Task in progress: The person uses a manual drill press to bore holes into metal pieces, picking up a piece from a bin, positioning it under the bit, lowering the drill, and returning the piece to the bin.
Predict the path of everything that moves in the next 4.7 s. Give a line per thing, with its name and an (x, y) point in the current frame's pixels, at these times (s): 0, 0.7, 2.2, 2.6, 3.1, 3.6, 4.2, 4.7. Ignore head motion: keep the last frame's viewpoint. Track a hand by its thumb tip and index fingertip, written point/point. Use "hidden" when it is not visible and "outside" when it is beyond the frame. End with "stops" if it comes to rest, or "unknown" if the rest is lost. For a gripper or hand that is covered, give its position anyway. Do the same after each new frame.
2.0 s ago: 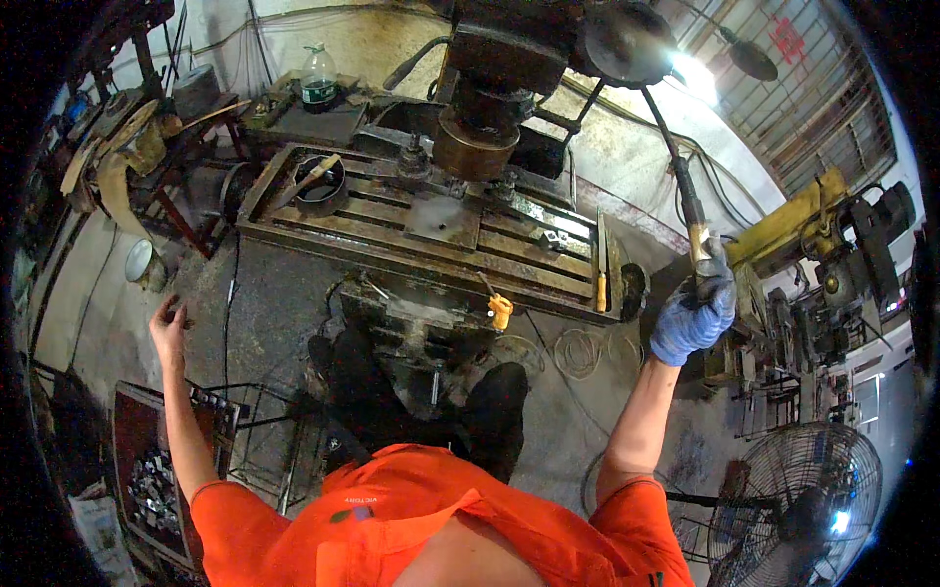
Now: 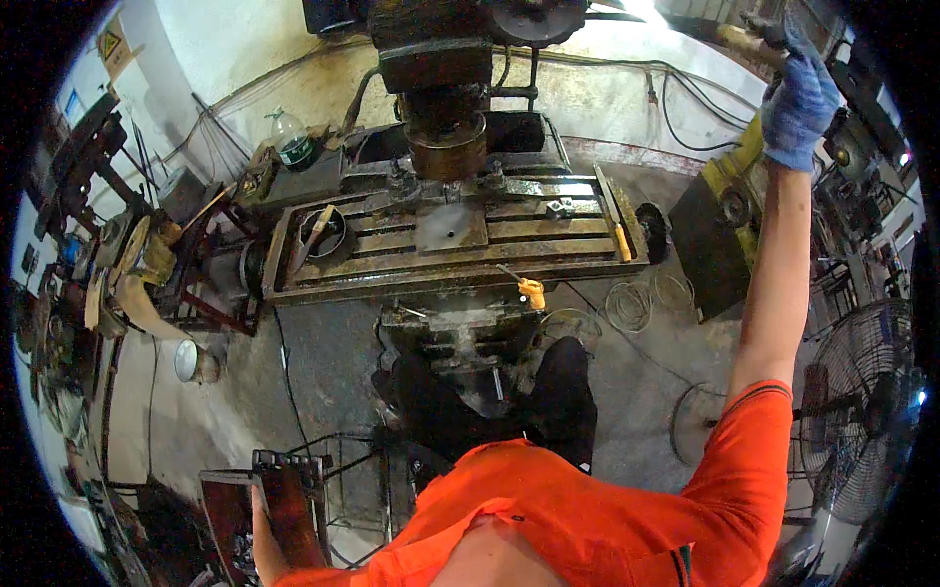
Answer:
drill press feed lever: (734, 38) (724, 5) (724, 5) (724, 5) (724, 5) (724, 5) (724, 5) (700, 99)
yellow air blow gun: (532, 292) (532, 294) (503, 332) (556, 256) (526, 275) (531, 294) stops
small metal piece: hidden (253, 492) (404, 286) (443, 214) (431, 221) (449, 210) (441, 198) (448, 195)
left hand: (287, 511)/(286, 511) (260, 486)/(260, 488) (403, 283)/(405, 276) (446, 214)/(430, 217) (439, 225)/(429, 216) (449, 216)/(447, 206) (450, 205)/(441, 188) (452, 204)/(436, 198)
right hand: (789, 59)/(784, 34) (529, 299)/(529, 300) (511, 349)/(539, 341) (550, 282)/(560, 276) (523, 292)/(525, 277) (556, 312)/(564, 296) (783, 48)/(766, 18) (786, 146)/(755, 140)

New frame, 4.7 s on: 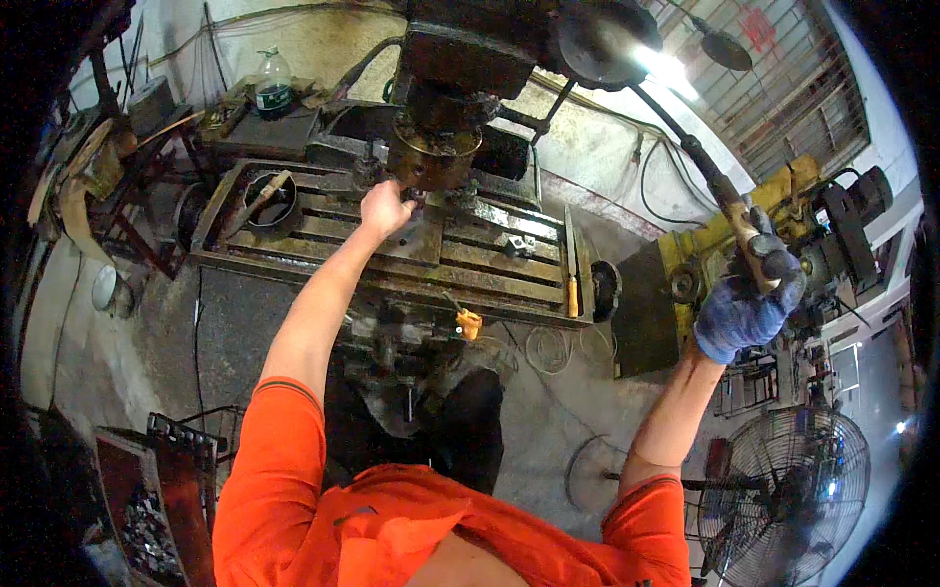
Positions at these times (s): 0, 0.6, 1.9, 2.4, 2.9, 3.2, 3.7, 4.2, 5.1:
drill press feed lever: (734, 210) (709, 229) (679, 238) (689, 242) (711, 236) (726, 234) (776, 166) (795, 146) (795, 146)
yellow air blow gun: (468, 321) (468, 321) (468, 321) (468, 321) (468, 321) (468, 321) (468, 321) (468, 321) (443, 250)
small metal piece: (411, 195) (413, 198) (129, 461) hidden hidden hidden hidden hidden hidden
small metal piece: hidden hidden hidden hidden hidden hidden hidden (90, 438) (217, 327)
left hand: (412, 206)/(398, 194) (413, 207)/(396, 199) (134, 456)/(129, 450) (174, 448)/(166, 438) (171, 459)/(164, 452) (168, 461)/(162, 456) (167, 477)/(164, 475) (80, 436)/(87, 437) (209, 326)/(207, 324)
right hand: (788, 277)/(760, 259) (752, 290)/(723, 264) (685, 258)/(702, 260) (699, 272)/(703, 261) (732, 270)/(719, 253) (754, 257)/(740, 231) (806, 189)/(804, 174) (487, 337)/(490, 332) (448, 269)/(465, 270)

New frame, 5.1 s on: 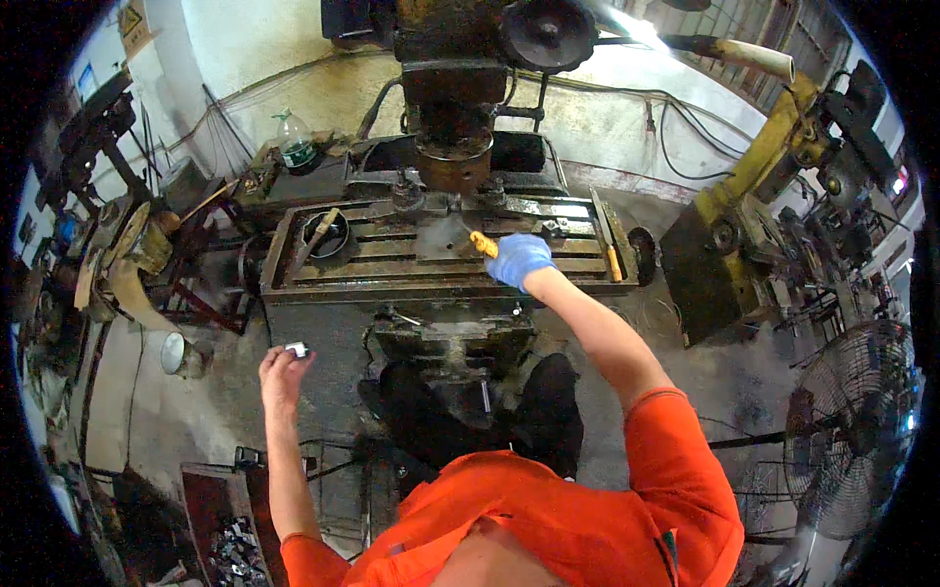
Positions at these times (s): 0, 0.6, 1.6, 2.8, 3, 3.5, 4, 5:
drill press feed lever: (727, 50) (727, 50) (727, 50) (727, 50) (727, 50) (702, 132) (680, 150) (686, 149)
yellow air blow gun: (485, 245) (494, 339) (525, 296) (523, 307) stops
wooden-handled brush: (319, 232) (319, 232) (319, 232) (319, 232) (319, 232) (319, 232) (319, 232) (342, 225)
small metal piece: (297, 351) (407, 308) (429, 255) (450, 208) (448, 208) (448, 208) (444, 207) hidden
left hand: (289, 351)/(287, 350) (398, 300)/(395, 304) (433, 241)/(418, 254) (451, 218)/(440, 208) (450, 217)/(438, 206) (451, 216)/(437, 211) (447, 216)/(436, 207) (327, 248)/(330, 243)
right hand: (494, 261)/(510, 261) (500, 360)/(528, 354) (518, 310)/(517, 294) (644, 249)/(647, 239) (760, 88)/(759, 68) (781, 171)/(743, 143) (739, 195)/(709, 181) (751, 190)/(720, 188)

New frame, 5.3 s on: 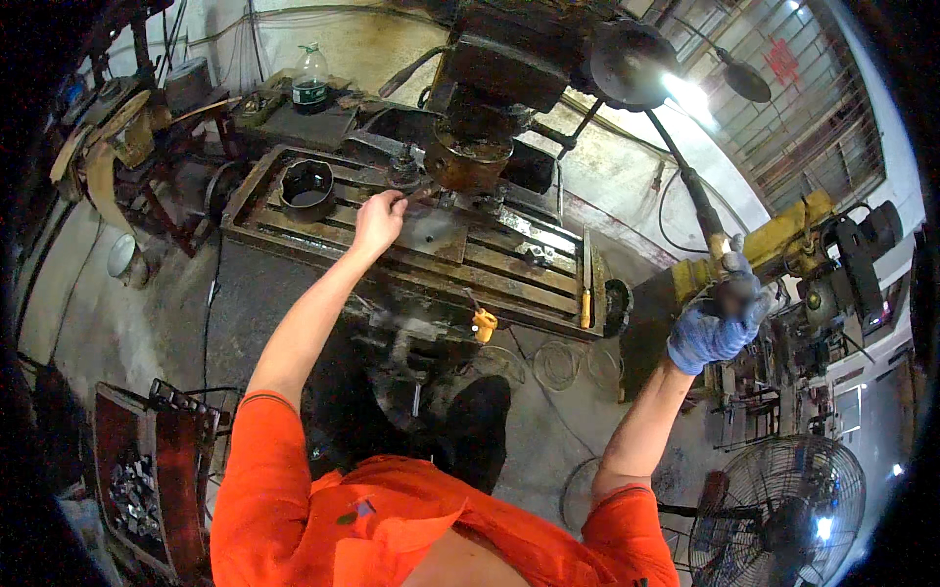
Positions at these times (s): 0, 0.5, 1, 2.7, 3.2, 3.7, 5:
drill press feed lever: (714, 235) (701, 240) (687, 247) (736, 229) (773, 204) hidden (792, 155)
yellow air blow gun: (483, 324) (483, 324) (483, 324) (483, 324) (483, 324) (483, 324) (531, 312)
wooden-handled brush: (417, 195) (429, 202) (329, 172) (303, 181) stops
small metal piece: hidden hidden hidden hidden hidden (105, 404) (258, 289)
left hand: (403, 201)/(400, 196) (418, 206)/(416, 201) (318, 183)/(316, 177) (155, 436)/(151, 425) (147, 433)/(144, 434) (98, 399)/(104, 395) (252, 274)/(254, 270)
right hand: (761, 299)/(732, 279) (746, 301)/(709, 288) (728, 310)/(695, 292) (765, 268)/(759, 253) (810, 262)/(819, 241) (437, 485)/(425, 449) (502, 329)/(518, 313)

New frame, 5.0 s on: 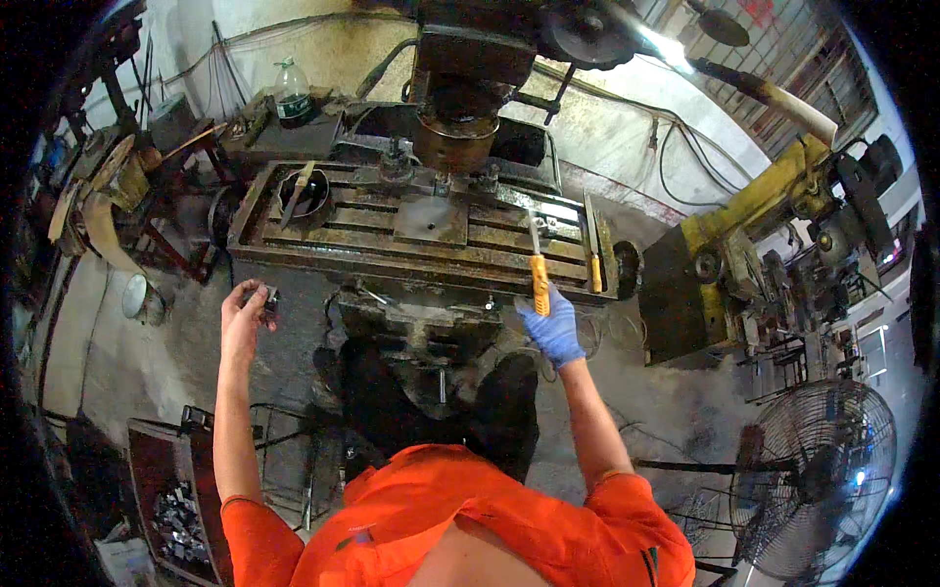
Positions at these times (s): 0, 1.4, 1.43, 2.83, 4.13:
drill press feed lever: (767, 94) (767, 94) (767, 94) (767, 94) (704, 176)
yellow air blow gun: (539, 282) (503, 279) (501, 278) (497, 300) (497, 300)
small metal piece: (270, 301) (425, 208) (425, 209) (432, 184) (436, 186)
left hand: (262, 288)/(263, 284) (429, 217)/(420, 203) (427, 217)/(421, 203) (436, 193)/(420, 187) (436, 193)/(419, 190)
right hand: (514, 303)/(528, 285) (505, 301)/(534, 307) (506, 299)/(532, 303) (779, 155)/(773, 130) (755, 230)/(735, 199)

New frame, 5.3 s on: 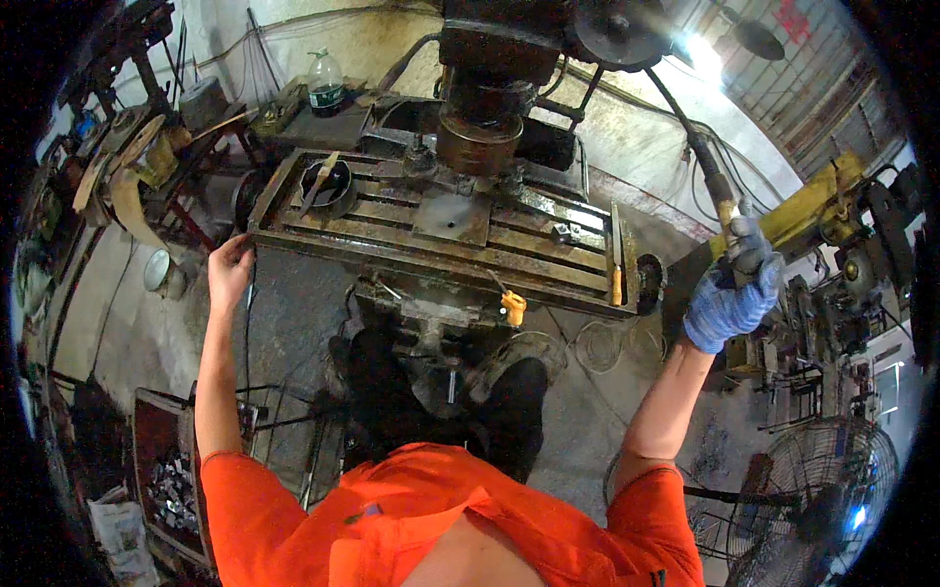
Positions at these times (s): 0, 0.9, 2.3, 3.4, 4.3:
drill press feed lever: (724, 203) (698, 216) (774, 149) (807, 117) (807, 117)
yellow air blow gun: (513, 305) (513, 305) (513, 305) (524, 304) (490, 252)
small metal piece: (245, 248) (190, 299) hidden hidden hidden
small metal piece: hidden hidden hidden (146, 382) (294, 283)
left hand: (251, 254)/(248, 236) (195, 299)/(193, 286) (210, 433)/(209, 435) (134, 391)/(138, 381) (282, 274)/(288, 265)
right hand: (769, 261)/(742, 258) (733, 275)/(705, 276) (832, 197)/(825, 173) (503, 313)/(512, 312) (492, 273)/(518, 277)

